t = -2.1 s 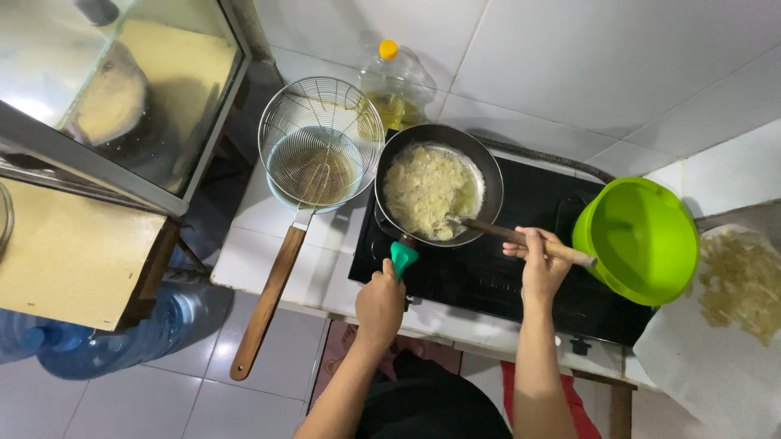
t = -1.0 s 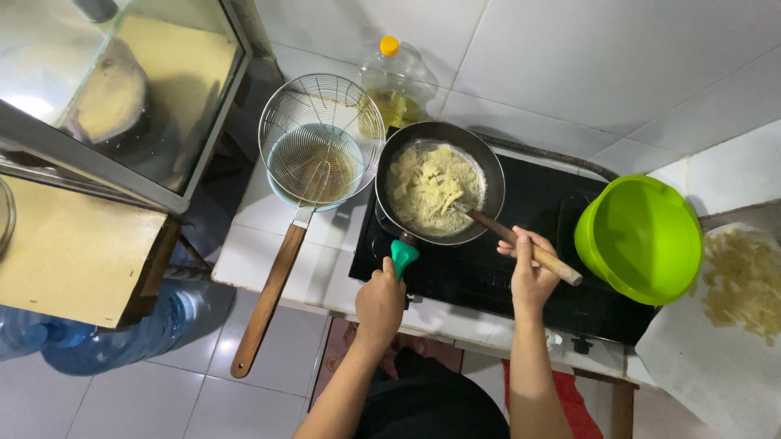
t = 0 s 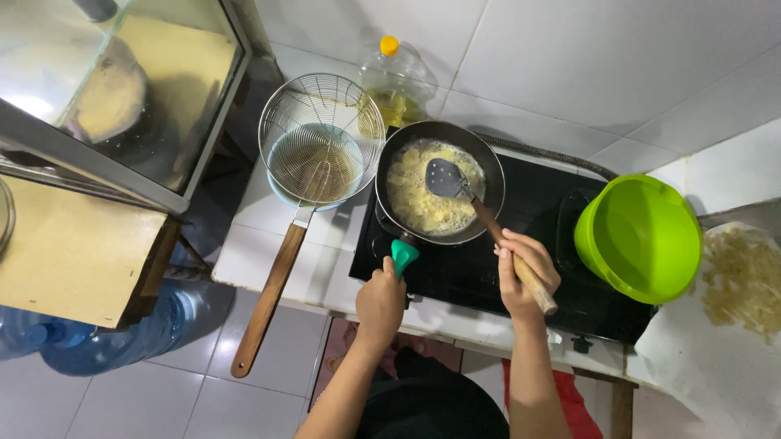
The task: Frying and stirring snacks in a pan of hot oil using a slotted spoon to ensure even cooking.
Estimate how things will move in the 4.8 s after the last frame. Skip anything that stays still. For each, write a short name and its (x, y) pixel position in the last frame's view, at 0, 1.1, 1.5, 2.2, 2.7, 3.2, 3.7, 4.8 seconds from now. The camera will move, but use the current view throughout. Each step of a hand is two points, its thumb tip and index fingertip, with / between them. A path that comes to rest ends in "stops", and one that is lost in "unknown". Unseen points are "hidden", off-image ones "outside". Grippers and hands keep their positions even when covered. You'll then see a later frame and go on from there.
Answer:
slotted metal spoon with wooden handle: (484, 217) (484, 202) (480, 204) (467, 212) (457, 217) (500, 205) (499, 211) (492, 207)
right hand: (505, 246)/(500, 245) (498, 227)/(497, 223) (501, 225)/(497, 223) (487, 237)/(482, 236) (475, 247)/(472, 245) (498, 238)/(496, 235) (511, 242)/(509, 239) (506, 242)/(503, 239)

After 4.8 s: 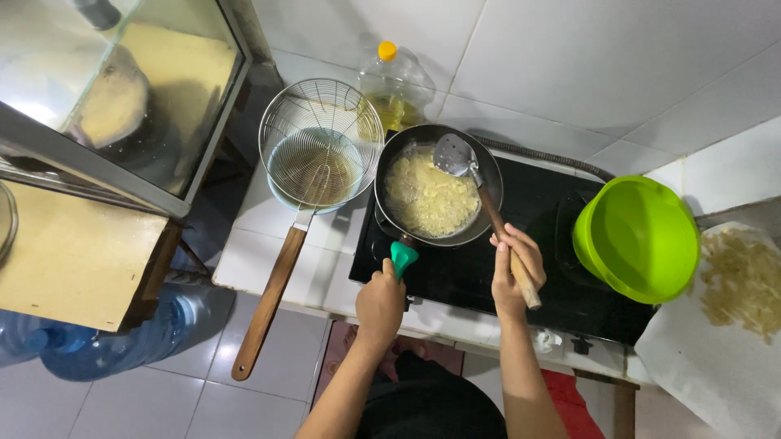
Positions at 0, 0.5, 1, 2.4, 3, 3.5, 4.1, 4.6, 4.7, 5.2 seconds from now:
slotted metal spoon with wooden handle: (489, 209) (480, 210) (467, 208) (466, 204) (497, 206) (492, 222) (494, 205) (482, 214) (481, 212) (496, 207)
right hand: (503, 243)/(500, 240) (495, 246)/(492, 242) (473, 246)/(470, 241) (466, 241)/(465, 235) (495, 246)/(492, 240) (506, 256)/(501, 253) (494, 241)/(493, 239) (512, 242)/(506, 237) (509, 244)/(505, 239) (502, 240)/(502, 234)

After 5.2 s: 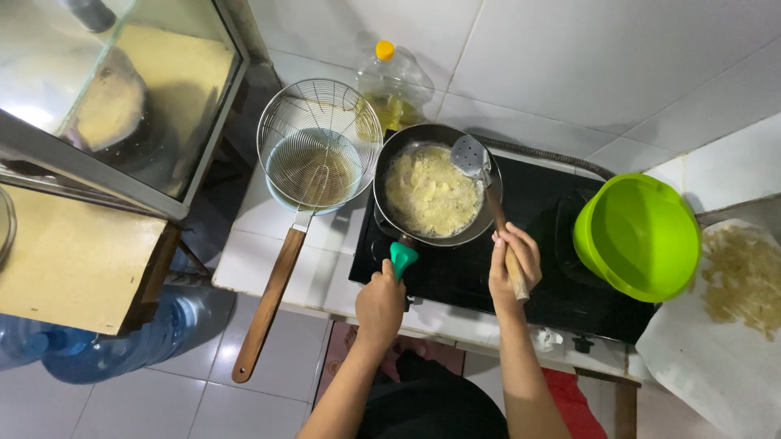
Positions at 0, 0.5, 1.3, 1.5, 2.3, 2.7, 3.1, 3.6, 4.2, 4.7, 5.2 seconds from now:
slotted metal spoon with wooden handle: (495, 206) (499, 209) (507, 226) (501, 231) (503, 220) (500, 217) (498, 215) (503, 215) (504, 214) (489, 216) (471, 225)
right hand: (502, 239)/(501, 233) (514, 242)/(511, 238) (542, 230)/(530, 230) (534, 228)/(524, 231) (543, 235)/(536, 234) (537, 240)/(529, 237) (512, 247)/(508, 246) (511, 244)/(505, 242) (514, 242)/(510, 238) (509, 247)/(503, 245) (494, 254)/(489, 252)

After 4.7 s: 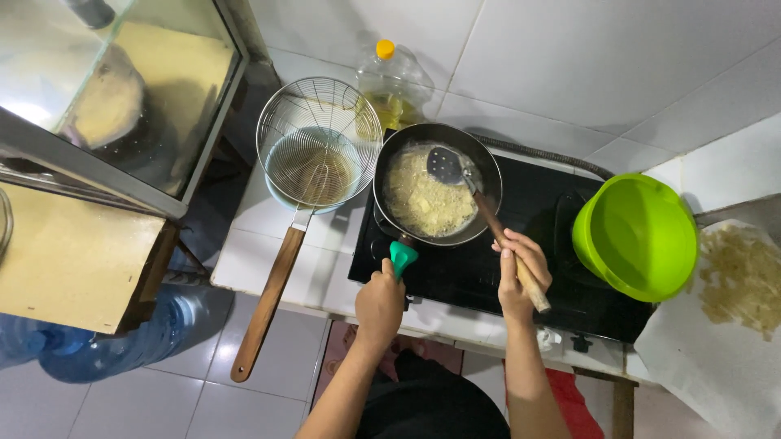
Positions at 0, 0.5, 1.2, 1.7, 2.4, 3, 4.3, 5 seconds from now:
slotted metal spoon with wooden handle: (489, 216) (471, 224) (478, 220) (491, 213) (497, 199) (493, 202) (475, 210) (460, 222)
right hand: (509, 246)/(503, 245) (494, 253)/(489, 252) (501, 253)/(496, 250) (504, 246)/(499, 243) (503, 227)/(502, 223) (506, 229)/(505, 224) (494, 241)/(489, 236) (487, 253)/(480, 250)

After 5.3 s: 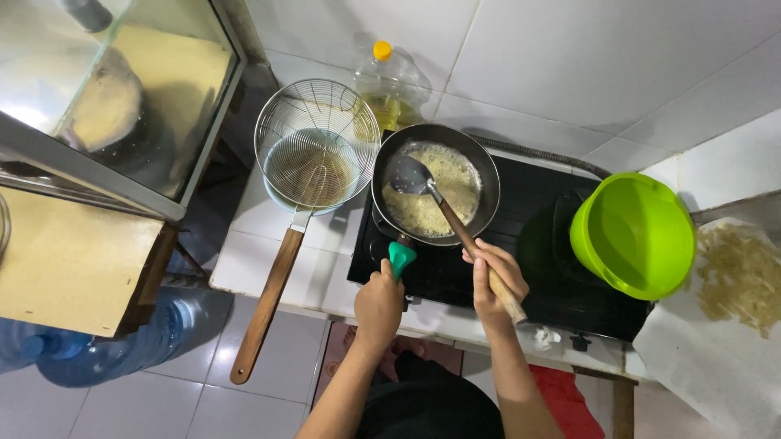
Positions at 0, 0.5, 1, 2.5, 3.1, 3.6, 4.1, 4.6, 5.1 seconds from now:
slotted metal spoon with wooden handle: (455, 224) (453, 221) (492, 211) (482, 208) (489, 214) (464, 223) (477, 216) (495, 222) (495, 222)
right hand: (479, 256)/(473, 252) (472, 260)/(467, 255) (500, 250)/(498, 242) (512, 231)/(506, 225) (510, 248)/(506, 242) (481, 258)/(477, 255) (487, 255)/(483, 249) (501, 254)/(497, 249) (511, 252)/(506, 250)

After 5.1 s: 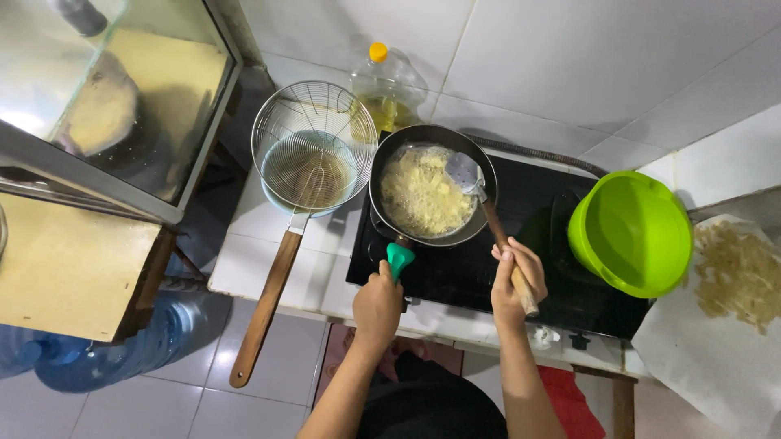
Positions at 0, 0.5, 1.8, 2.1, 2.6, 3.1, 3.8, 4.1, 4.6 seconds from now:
right hand: (509, 251)/(504, 249) (521, 257)/(514, 252) (511, 248)/(508, 248) (526, 242)/(521, 242) (520, 239)/(514, 239) (530, 247)/(526, 243) (508, 259)/(505, 255) (509, 255)/(506, 252) (496, 259)/(494, 257)

